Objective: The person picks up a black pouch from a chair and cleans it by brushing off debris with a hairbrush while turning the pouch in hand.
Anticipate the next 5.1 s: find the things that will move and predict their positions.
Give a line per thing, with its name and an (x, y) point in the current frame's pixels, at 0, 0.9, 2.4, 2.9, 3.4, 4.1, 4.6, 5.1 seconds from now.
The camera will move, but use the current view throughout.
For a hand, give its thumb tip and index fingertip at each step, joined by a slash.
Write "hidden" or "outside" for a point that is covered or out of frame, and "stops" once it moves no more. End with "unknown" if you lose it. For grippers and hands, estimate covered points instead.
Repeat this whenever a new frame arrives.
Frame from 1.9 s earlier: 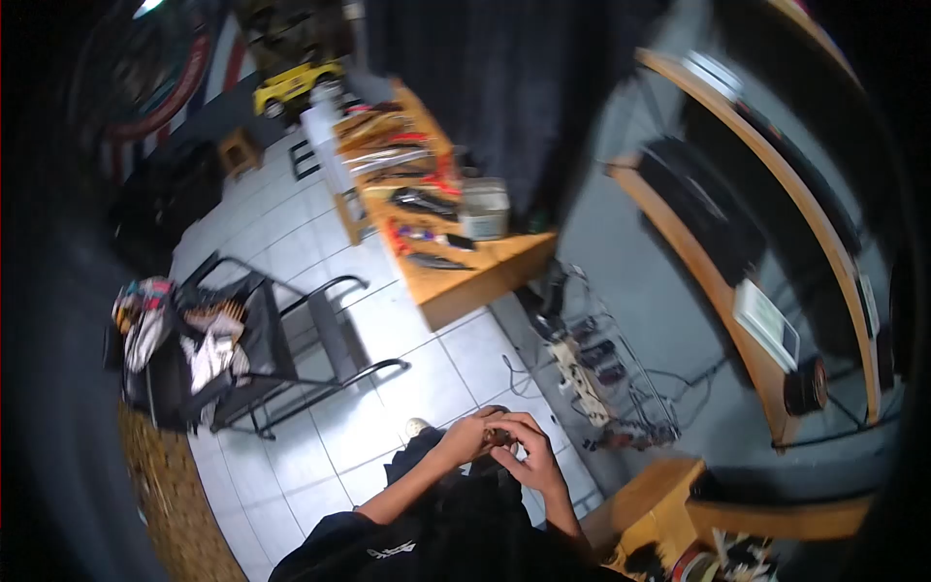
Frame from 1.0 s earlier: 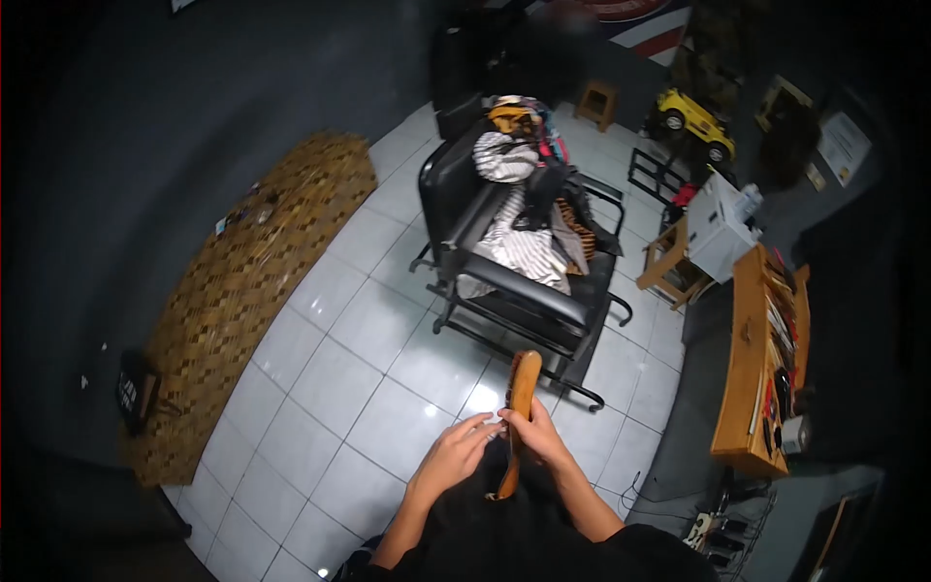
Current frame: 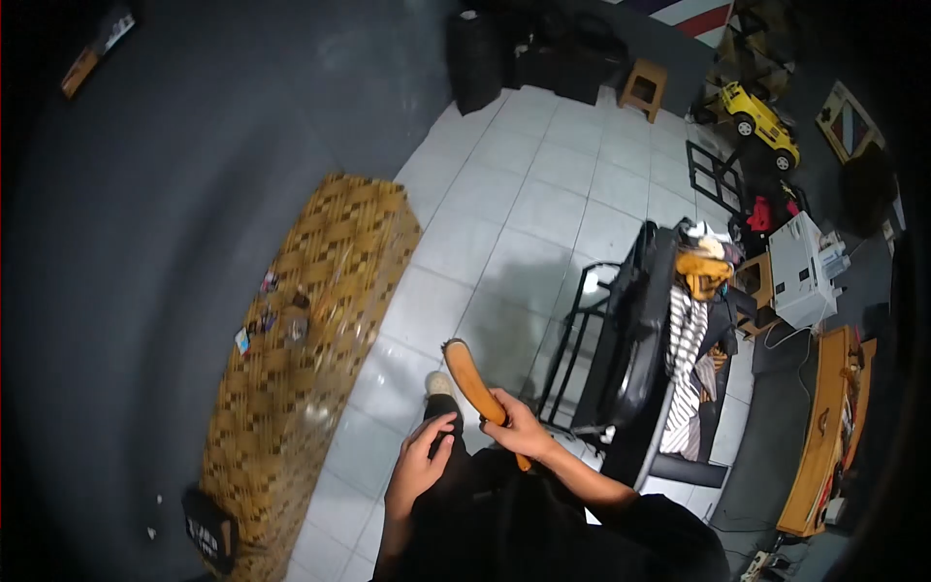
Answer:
wooden bristle brush: (477, 390) (567, 170) (728, 209) (757, 268) (749, 271) (748, 268) (766, 202) (705, 125)
black leather pouch: (722, 317) (722, 317) (722, 317) (722, 317) (724, 336) (778, 294) (749, 237) (695, 158)
left hand: (449, 441)/(451, 419) (523, 156)/(531, 152) (730, 177)/(735, 186) (755, 265)/(762, 282) (741, 304)/(746, 318) (797, 243)/(804, 243) (750, 178)/(758, 178) (699, 115)/(707, 129)
right hand: (485, 426)/(480, 398) (552, 174)/(561, 181) (720, 189)/(721, 201) (755, 248)/(758, 269) (753, 258)/(748, 269) (747, 250)/(746, 266) (760, 185)/(759, 192) (698, 117)/(705, 127)

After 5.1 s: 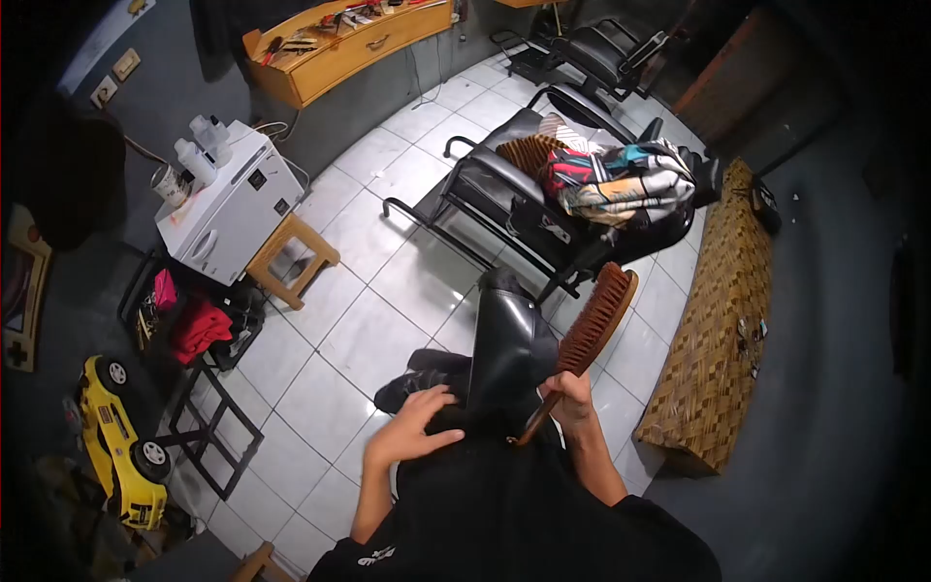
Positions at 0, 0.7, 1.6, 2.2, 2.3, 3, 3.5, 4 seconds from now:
wooden bristle brush: (588, 335) (589, 521) (561, 568) (466, 555) (477, 549) (483, 535) outside (479, 529)
black leather pouch: (506, 349) (514, 507) (484, 581) outside outside outside outside outside
left hand: (459, 434)/(453, 400) (532, 543)/(532, 517) outside outside outside outside outside outside
right hand: (553, 382)/(551, 352) (562, 553)/(560, 529) (548, 579)/(564, 567) (471, 568)/(476, 554) (478, 559)/(486, 557) (490, 549)/(499, 551) outside (486, 555)/(487, 552)

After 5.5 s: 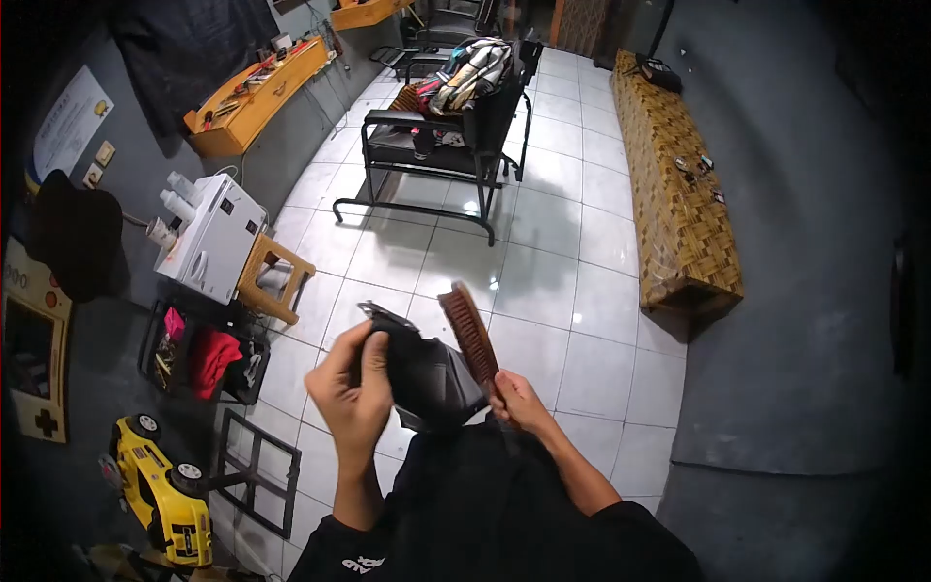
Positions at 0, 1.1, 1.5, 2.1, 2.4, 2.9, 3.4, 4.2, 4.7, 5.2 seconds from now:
wooden bristle brush: (474, 343) (485, 369) (489, 337) (497, 371) (464, 324) (464, 355) (515, 382) (535, 417) (625, 385) (586, 395)
black leather pouch: (429, 378) (410, 376) (419, 381) (411, 388) (437, 397) (404, 423) (433, 432) (545, 440) (631, 438) (662, 452)
left hand: (379, 336)/(379, 325) (379, 344)/(378, 328) (395, 341)/(393, 333) (398, 358)/(398, 346) (422, 392)/(423, 379) (389, 448)/(395, 428) (413, 455)/(416, 443) (545, 414)/(548, 402) (633, 407)/(632, 395) (655, 420)/(661, 407)
right hand: (500, 372)/(486, 393) (501, 385)/(510, 393) (512, 378)/(497, 404) (505, 394)/(517, 401) (447, 390)/(446, 393) (440, 411)/(443, 421) (482, 430)/(483, 438) (544, 421)/(542, 428) (648, 420)/(619, 432) (604, 410)/(606, 421)

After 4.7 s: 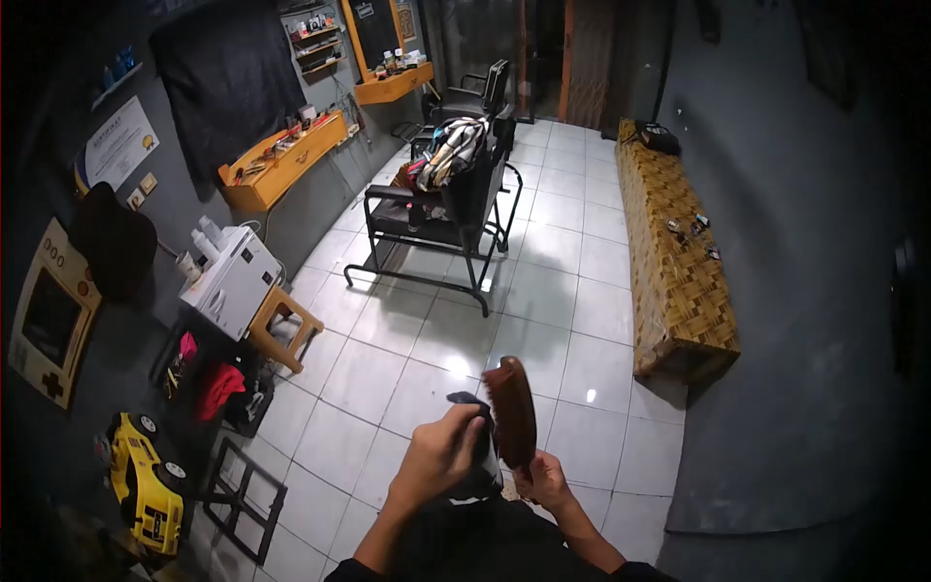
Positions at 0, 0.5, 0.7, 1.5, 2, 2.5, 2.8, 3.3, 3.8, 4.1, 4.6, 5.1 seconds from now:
wooden bristle brush: (514, 419) (533, 449) (554, 415) (554, 441) (528, 448) (537, 477) (525, 431) (539, 490) (498, 429) (537, 487) (498, 442) (489, 442)
black leather pouch: (477, 454) (506, 472) (524, 475) (524, 490) (508, 486) (511, 477) (510, 473) (491, 474) (504, 470) (493, 470) (494, 455) (458, 466)
left hand: (479, 424)/(477, 411) (496, 437)/(500, 424) (532, 457)/(543, 442) (538, 477)/(545, 466) (499, 451)/(497, 442) (493, 465)/(504, 447) (502, 448)/(506, 432) (451, 433)/(453, 422) (490, 426)/(489, 419) (463, 428)/(464, 415) (491, 462)/(478, 419) (448, 472)/(431, 435)
right hand: (535, 454)/(513, 467) (551, 465)/(555, 477) (574, 447)/(553, 463) (583, 468)/(555, 484) (551, 466)/(551, 481) (544, 483)/(556, 487) (548, 457)/(542, 479) (542, 492)/(562, 498) (527, 455)/(522, 472) (546, 489)/(562, 493) (522, 463)/(524, 475) (519, 465)/(510, 485)

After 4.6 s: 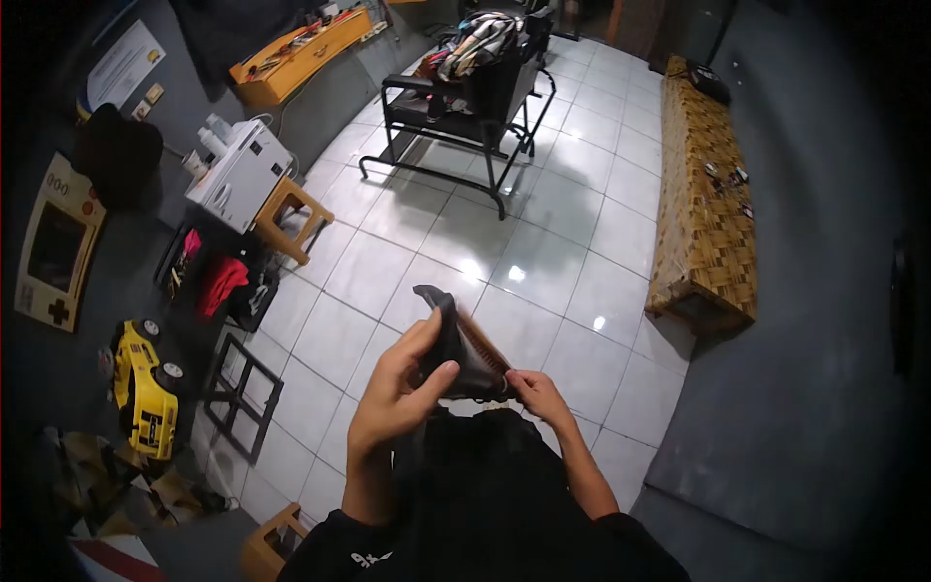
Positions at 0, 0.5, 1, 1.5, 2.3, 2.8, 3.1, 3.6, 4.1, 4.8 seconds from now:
wooden bristle brush: (484, 346) (472, 344) (481, 393) (424, 378) (431, 413) (337, 368) (445, 437) (359, 367) (403, 356) (391, 314)
black leather pouch: (463, 356) (419, 363) (326, 365) (274, 374) (237, 374) (246, 375) (246, 388) (261, 384) (282, 389) (332, 370)
left hand: (456, 364)/(450, 309) (406, 369)/(394, 322) (306, 367)/(297, 322) (259, 368)/(253, 325) (236, 376)/(229, 329) (249, 384)/(237, 330) (237, 380)/(229, 327) (256, 361)/(247, 326) (274, 362)/(272, 324) (317, 374)/(306, 345)
right hand: (507, 375)/(508, 389) (500, 376)/(488, 399) (485, 400)/(505, 407) (428, 387)/(448, 396) (431, 418)/(454, 423) (355, 408)/(364, 433) (451, 440)/(472, 449) (378, 409)/(383, 426) (396, 399)/(408, 394) (363, 377)/(374, 372)

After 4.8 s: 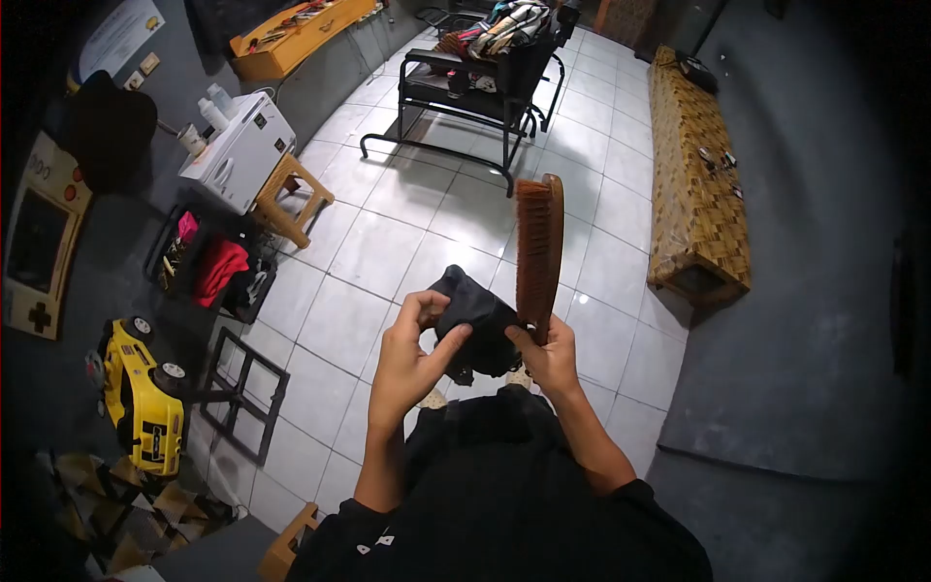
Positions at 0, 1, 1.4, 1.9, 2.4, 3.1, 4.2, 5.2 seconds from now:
wooden bristle brush: (538, 262) (567, 284) (561, 303) (561, 309) (547, 309) (499, 384) (520, 304) (504, 369)
black leather pouch: (474, 326) (504, 333) (506, 347) (508, 351) (514, 354) (496, 353) (476, 360) (472, 384)
left hand: (464, 331)/(444, 299) (489, 324)/(492, 322) (481, 319)/(483, 317) (490, 324)/(493, 311) (503, 330)/(503, 323) (499, 321)/(499, 319) (483, 315)/(485, 314) (469, 352)/(474, 355)
right hand: (508, 330)/(514, 325) (529, 343)/(536, 334) (528, 354)/(536, 351) (531, 368)/(537, 359) (545, 363)/(550, 347) (515, 387)/(524, 398) (540, 341)/(520, 369) (507, 369)/(521, 386)

